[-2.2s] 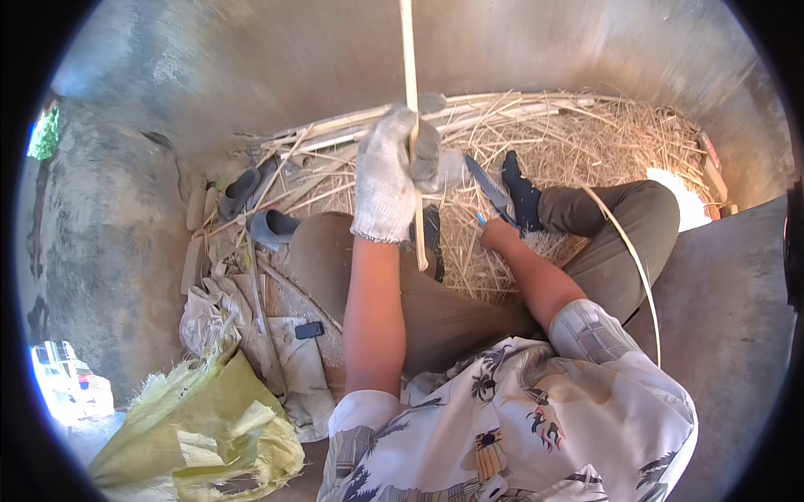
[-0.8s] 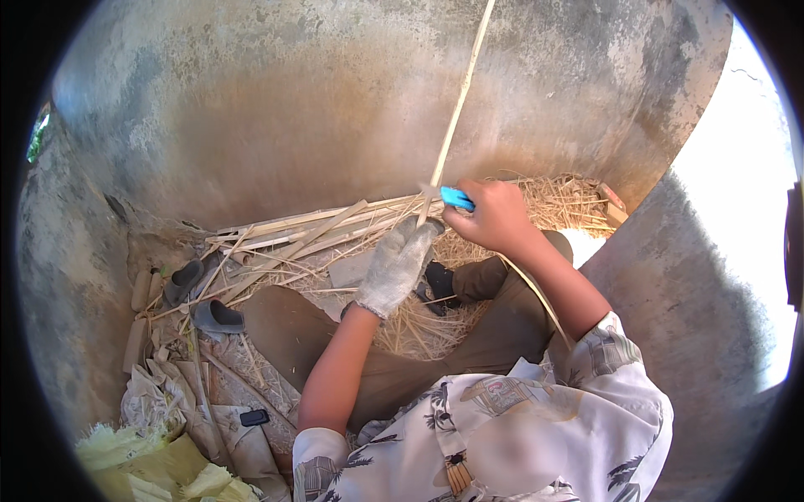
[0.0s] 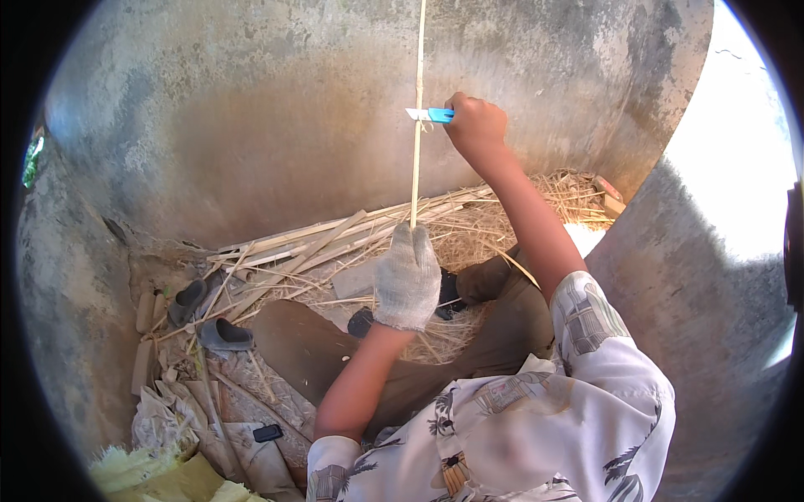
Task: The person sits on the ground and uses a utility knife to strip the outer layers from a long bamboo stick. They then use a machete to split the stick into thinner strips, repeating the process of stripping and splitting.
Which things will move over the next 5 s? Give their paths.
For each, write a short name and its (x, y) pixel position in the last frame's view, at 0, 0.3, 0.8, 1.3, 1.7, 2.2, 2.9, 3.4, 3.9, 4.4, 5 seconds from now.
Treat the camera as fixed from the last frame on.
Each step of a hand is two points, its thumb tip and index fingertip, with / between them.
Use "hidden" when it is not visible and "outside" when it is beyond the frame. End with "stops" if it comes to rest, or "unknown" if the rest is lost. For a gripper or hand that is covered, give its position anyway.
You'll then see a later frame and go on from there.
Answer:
long bamboo stick: (420, 100) (412, 99) (399, 121) (418, 111) (439, 120) (478, 120) (456, 112) (388, 156) (260, 186) (223, 148) (269, 420)
blue utility knife: (440, 115) (429, 123) (414, 188) (435, 149) (453, 122) (491, 135) (472, 140) (436, 202) (449, 316) stops
left hand: (423, 233)/(412, 233) (416, 236)/(408, 235) (405, 224)/(420, 231) (421, 230)/(443, 243) (442, 238)/(438, 271) (448, 247)/(450, 277) (453, 244)/(448, 255) (398, 229)/(385, 193) (288, 276)/(291, 246) (249, 340)/(278, 338) outside
right hand: (456, 111)/(459, 117) (407, 141)/(427, 155) (418, 161)/(431, 170) (436, 140)/(446, 146) (455, 119)/(463, 128) (484, 145)/(493, 152) (472, 136)/(476, 135) (421, 219)/(441, 219) (429, 307)/(437, 303) (427, 311)/(430, 309) (443, 289)/(448, 294)

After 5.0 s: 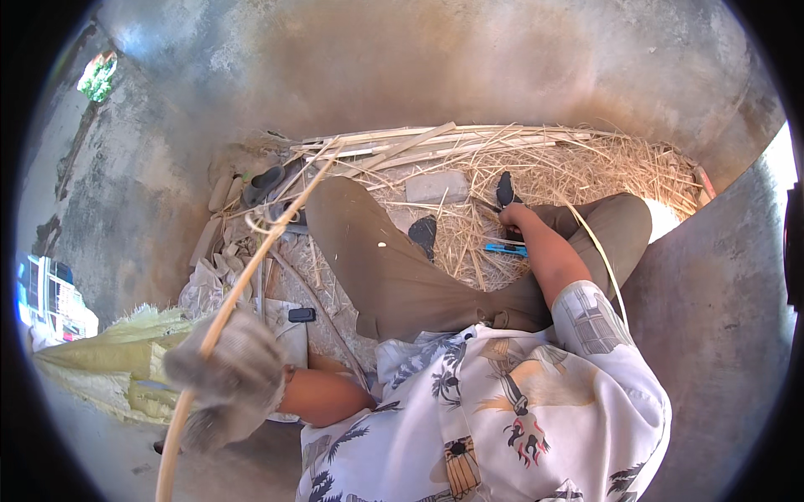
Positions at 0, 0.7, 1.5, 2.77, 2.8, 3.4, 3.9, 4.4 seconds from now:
long bamboo stick: (246, 276) (316, 231) (318, 178) (360, 89) (361, 91) (329, 86) (362, 86) (347, 106)
black machete: (494, 207) (485, 214) (485, 214) (448, 143) (417, 165) (411, 71) (406, 115) (401, 132)
left hand: (201, 444)/(233, 391) (249, 290)/(334, 252) (209, 253)/(268, 178) (205, 31)/(298, 68) (214, 20)/(304, 62) (187, 50)/(266, 72) (213, 45)/(286, 73) (218, 75)/(270, 104)
right hand: (507, 222)/(510, 228) (497, 226)/(501, 231) (489, 224)/(499, 230) (437, 187)/(434, 200) (428, 191)/(430, 205) (441, 129)/(452, 167) (425, 149)/(441, 171) (425, 169)/(437, 190)

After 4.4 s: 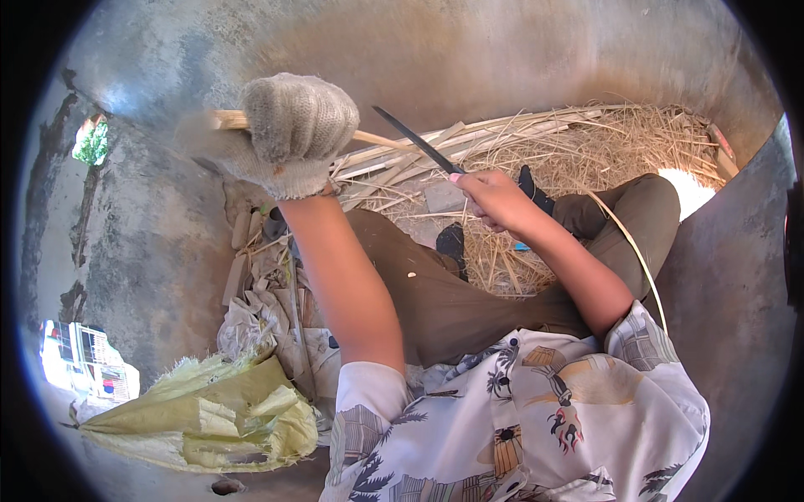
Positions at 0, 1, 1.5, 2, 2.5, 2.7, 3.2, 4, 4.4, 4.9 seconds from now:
long bamboo stick: (359, 136) (404, 160) (399, 141) (386, 118) (390, 144) (371, 138) (368, 130) (400, 148) (397, 157) (387, 159)
black machete: (425, 147) (444, 166) (442, 146) (494, 160) (434, 151) (492, 78) (468, 76) (453, 169) (463, 83) (416, 143)
left hand: (202, 129)/(270, 148) (279, 172)/(300, 204) (221, 158)/(305, 162) (187, 101)/(297, 114) (215, 133)/(278, 146) (209, 133)/(260, 153) (186, 174)/(283, 157) (235, 210)/(329, 179) (221, 213)/(293, 171) (231, 228)/(327, 187)
right hand: (454, 179)/(471, 199) (463, 201)/(476, 213) (468, 176)/(482, 196) (495, 178)/(502, 197) (465, 178)/(473, 201) (496, 126)/(489, 156) (483, 126)/(481, 155) (470, 185)/(490, 206) (491, 138)/(494, 177) (454, 176)/(483, 203)

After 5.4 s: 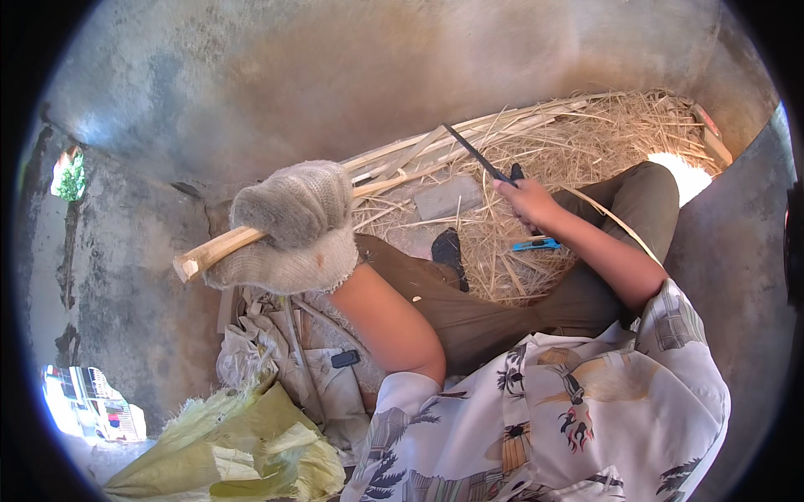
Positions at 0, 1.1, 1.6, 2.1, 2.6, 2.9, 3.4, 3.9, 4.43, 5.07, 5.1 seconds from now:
long bamboo stick: (359, 192) (360, 224) (378, 208) (379, 205) (387, 207) (375, 219) (399, 208) (300, 246) (310, 287) (369, 221) (374, 217)
black machete: (479, 156) (505, 101) (462, 115) (578, 112) (461, 152) (526, 96) (543, 112) (424, 203) (432, 194) (544, 115) (482, 152)
left hand: (197, 296)/(290, 243) (232, 304)/(276, 270) (233, 270)/(290, 250) (223, 320)/(308, 260) (216, 304)/(293, 243) (219, 341)/(304, 282) (225, 334)/(321, 269) (208, 330)/(316, 274) (237, 311)/(314, 265) (209, 351)/(304, 285) (209, 348)/(306, 282)
right hand: (498, 182)/(511, 208) (528, 152)/(515, 192) (487, 194)/(480, 222) (545, 204)/(507, 227) (492, 213)/(491, 216) (553, 165)/(552, 201) (519, 234)/(503, 237) (477, 226)/(482, 238) (469, 222)/(488, 230) (493, 207)/(487, 228) (485, 223)/(481, 239)

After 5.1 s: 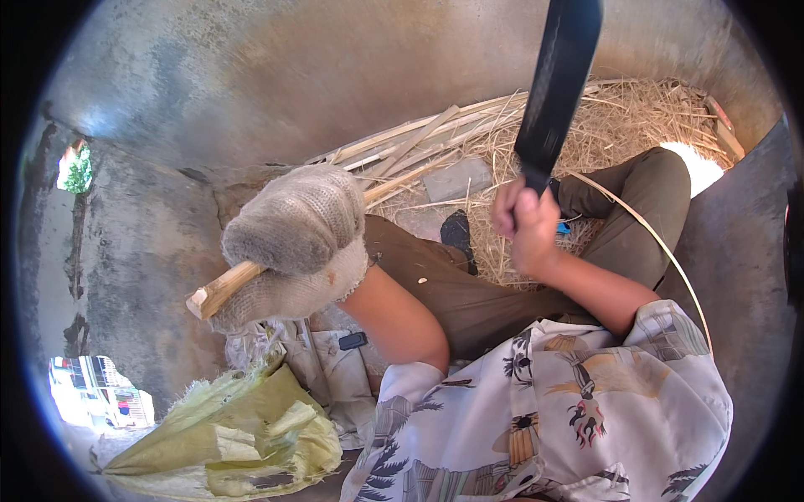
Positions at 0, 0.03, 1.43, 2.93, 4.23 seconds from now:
long bamboo stick: (369, 196) (374, 192) (407, 192) (379, 158) (397, 164)
black machete: (554, 94) (490, 131) (458, 161) (451, 101) (458, 182)
left hand: (206, 329)/(303, 262) (205, 326)/(304, 258) (249, 235)/(254, 204) (244, 219)/(320, 184) (249, 212)/(331, 185)
right hand: (501, 187)/(495, 208) (493, 203)/(489, 220) (483, 200)/(498, 206) (470, 162)/(468, 181) (471, 197)/(480, 207)

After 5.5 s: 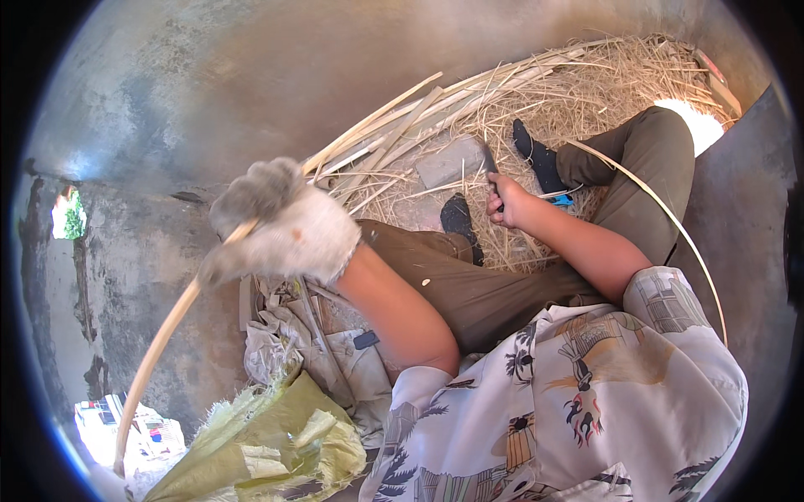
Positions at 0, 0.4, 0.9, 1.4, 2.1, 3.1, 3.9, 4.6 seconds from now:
long bamboo stick: (305, 167) (308, 152) (311, 161) (327, 189) (321, 236) (312, 210) (295, 223) (283, 239)
black machete: (490, 163) (494, 154) (493, 156) (429, 120) (424, 222) (431, 230) (409, 107) (448, 74)
left hand: (201, 293)/(264, 219) (231, 194)/(284, 138) (226, 175)/(234, 153) (197, 284)/(268, 240) (162, 383)/(212, 355) (185, 315)/(217, 248) (176, 335)/(227, 281) (178, 334)/(228, 275)
right hand: (488, 172)/(492, 189) (490, 165)/(494, 179) (487, 166)/(493, 180) (454, 164)/(462, 182) (431, 242)/(444, 247) (446, 252)/(451, 249) (448, 208)/(450, 215) (463, 204)/(456, 217)

